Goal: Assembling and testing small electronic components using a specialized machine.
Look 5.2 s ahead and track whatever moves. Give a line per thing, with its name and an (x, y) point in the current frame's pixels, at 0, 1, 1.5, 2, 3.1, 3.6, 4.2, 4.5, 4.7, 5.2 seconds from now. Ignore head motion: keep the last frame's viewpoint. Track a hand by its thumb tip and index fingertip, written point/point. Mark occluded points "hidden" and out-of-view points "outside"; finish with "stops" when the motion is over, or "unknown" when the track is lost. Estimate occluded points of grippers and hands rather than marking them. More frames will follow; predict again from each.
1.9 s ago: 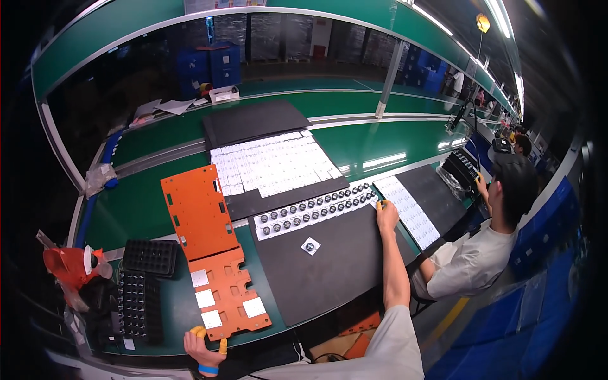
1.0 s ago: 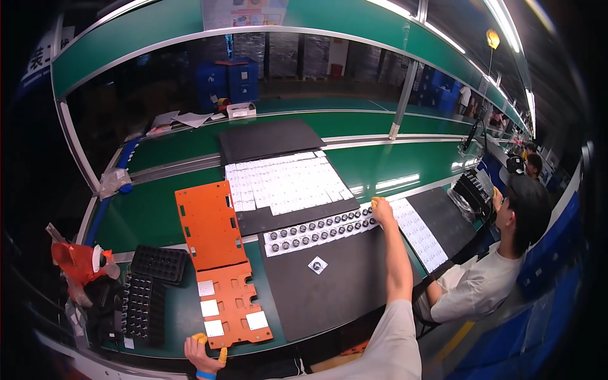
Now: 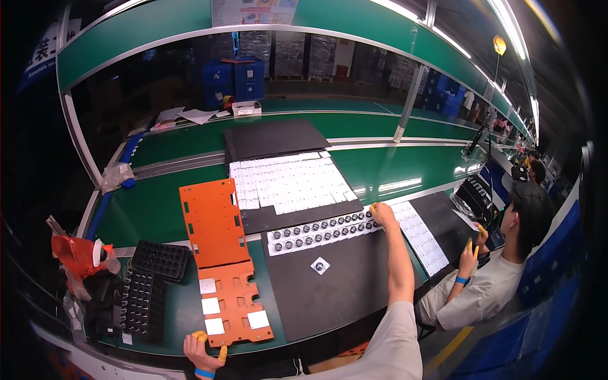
right hand: (370, 207)/(373, 209) (381, 228)/(383, 227) (376, 231)/(377, 230) (375, 232)/(376, 230) (384, 224)/(393, 223) (385, 224)/(392, 220) (393, 229)/(396, 229) (393, 228)/(397, 227) (390, 226)/(394, 223) (321, 260)/(329, 253)

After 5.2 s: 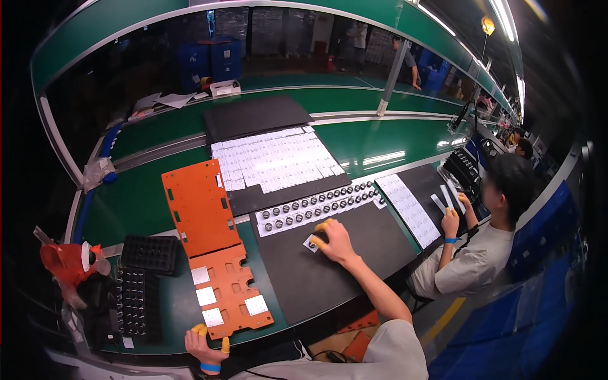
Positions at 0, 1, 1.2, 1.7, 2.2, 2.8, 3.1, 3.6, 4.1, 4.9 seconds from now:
white square board with black lens: (312, 243) (312, 243) (312, 243) (312, 243) (312, 243) (312, 243) (312, 243) (350, 225) (361, 217) (376, 205)
right hand: (313, 237)/(320, 229) (346, 212)/(347, 210) (354, 211)/(353, 209) (349, 210)/(353, 206) (348, 211)/(354, 206) (338, 217)/(341, 211) (330, 224)/(333, 220) (353, 222)/(356, 214) (360, 218)/(366, 213) (375, 205)/(379, 200)

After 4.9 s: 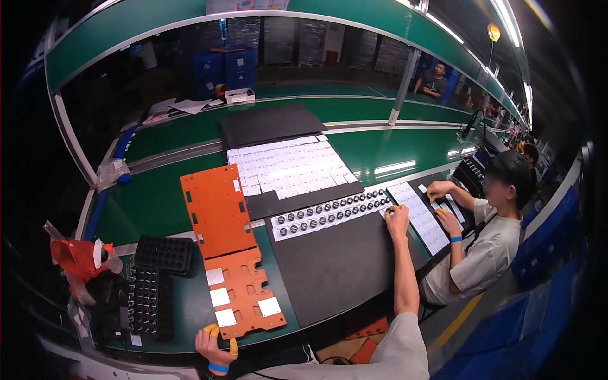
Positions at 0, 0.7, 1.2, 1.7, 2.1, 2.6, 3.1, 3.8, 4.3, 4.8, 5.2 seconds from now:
white square board with black lens: (269, 307) (269, 307) (269, 306) (283, 285) (362, 248) (366, 249) (383, 217) stops
white square board with black lens: (225, 318) (225, 318) (227, 317) (248, 312) (318, 274) (322, 278) (324, 276) (323, 276) (321, 271) (337, 258) (369, 224)
left hand: (234, 337)/(217, 329) (215, 317)/(211, 315) (223, 314)/(218, 316) (247, 310)/(243, 304) (317, 277)/(313, 269) (324, 282)/(318, 271) (327, 283)/(316, 273) (326, 283)/(315, 273) (327, 274)/(315, 267) (316, 258)/(309, 260) (318, 262)/(310, 264)
right hand: (387, 213)/(391, 208) (328, 242)/(332, 241) (273, 306)/(283, 308) (292, 285)/(295, 282) (368, 249)/(371, 241) (367, 248)/(373, 242) (383, 219)/(387, 212) (381, 216)/(386, 209) (333, 247)/(340, 251) (339, 259)/(347, 254) (369, 225)/(373, 219)

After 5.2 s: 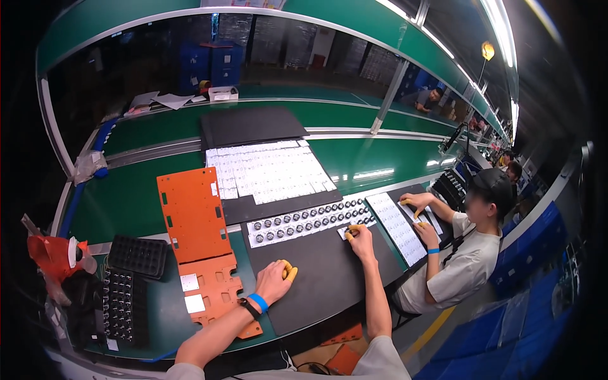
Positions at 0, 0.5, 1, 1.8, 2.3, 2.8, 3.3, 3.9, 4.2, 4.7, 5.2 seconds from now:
white square board with black lens: (189, 282) (189, 282) (189, 282) (189, 282) (192, 279) (192, 268) (272, 266) (342, 250) (339, 240) (346, 230) (345, 227)
white square board with black lens: (195, 303) (195, 303) (195, 303) (195, 303) (195, 303) (197, 297) (266, 290) (272, 273) stops
left hand: (294, 270)/(286, 271) (294, 271)/(287, 272) (294, 273)/(287, 274) (189, 275)/(180, 276) (182, 281)/(178, 280) (190, 277)/(193, 274) (273, 274)/(277, 278) (273, 250)/(284, 258) (268, 251)/(280, 257) stops
right hand: (347, 234)/(351, 227) (354, 228)/(358, 222) (354, 228)/(358, 222) (359, 224)/(361, 219) (361, 223)/(362, 219) (350, 227)/(349, 221) (276, 274)/(281, 263) (341, 248)/(345, 239) (341, 241)/(346, 236) (346, 231)/(353, 229) (355, 231)/(358, 232)

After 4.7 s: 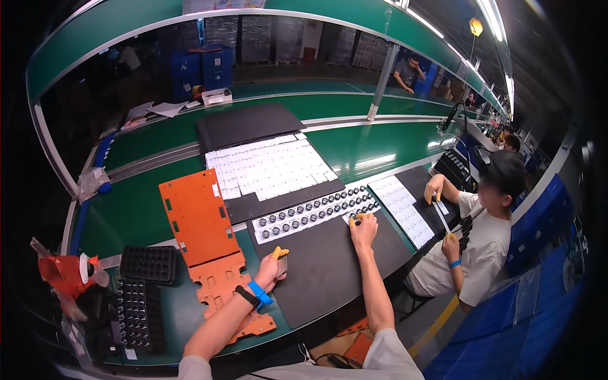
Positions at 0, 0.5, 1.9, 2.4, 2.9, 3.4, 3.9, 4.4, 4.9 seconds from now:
white square board with black lens: (282, 265) (281, 266) (281, 266) (281, 264) (282, 262) (279, 250) (334, 231) (345, 221) (345, 220)
right hand: (351, 219)/(358, 217) (361, 219)/(364, 219) (355, 222)/(359, 221) (363, 220)/(367, 219) (345, 223)/(346, 217) (288, 252)/(291, 242) (335, 232)/(339, 224) (342, 221)/(349, 215) (342, 220)/(348, 214)

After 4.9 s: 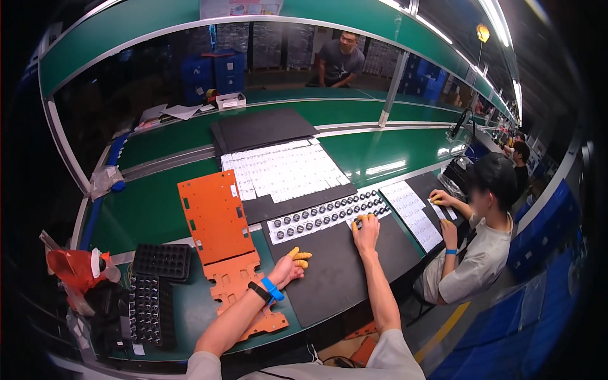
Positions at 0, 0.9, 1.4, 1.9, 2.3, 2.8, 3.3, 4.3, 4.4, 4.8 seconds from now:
flat white square circuit board: (280, 198) (281, 197) (282, 216) (288, 255) (288, 254) (289, 256) hidden hidden hidden hidden
flat white square circuit board: hidden hidden (291, 197) (293, 198) (291, 199) (281, 244) (291, 256) hidden hidden hidden
flat white square circuit board: hidden hidden (301, 192) (301, 192) (301, 192) (301, 192) (305, 194) (287, 254) (291, 256) (293, 255)
left hand: (295, 247)/(310, 256) (296, 251)/(303, 249) (271, 233)/(296, 236) (282, 235)/(298, 244) (281, 233)/(301, 245) (275, 233)/(297, 237) (292, 238)/(306, 243) (283, 237)/(298, 239) (292, 243)/(301, 246) (292, 242)/(299, 245)
right hand: (353, 224)/(359, 218) (287, 200)/(284, 199) (290, 225)/(290, 221) (300, 201)/(301, 198) (299, 199)/(296, 199) (295, 238)/(295, 234) (312, 199)/(311, 197) (301, 235)/(302, 229) (316, 203)/(319, 200) (321, 191)/(321, 190)

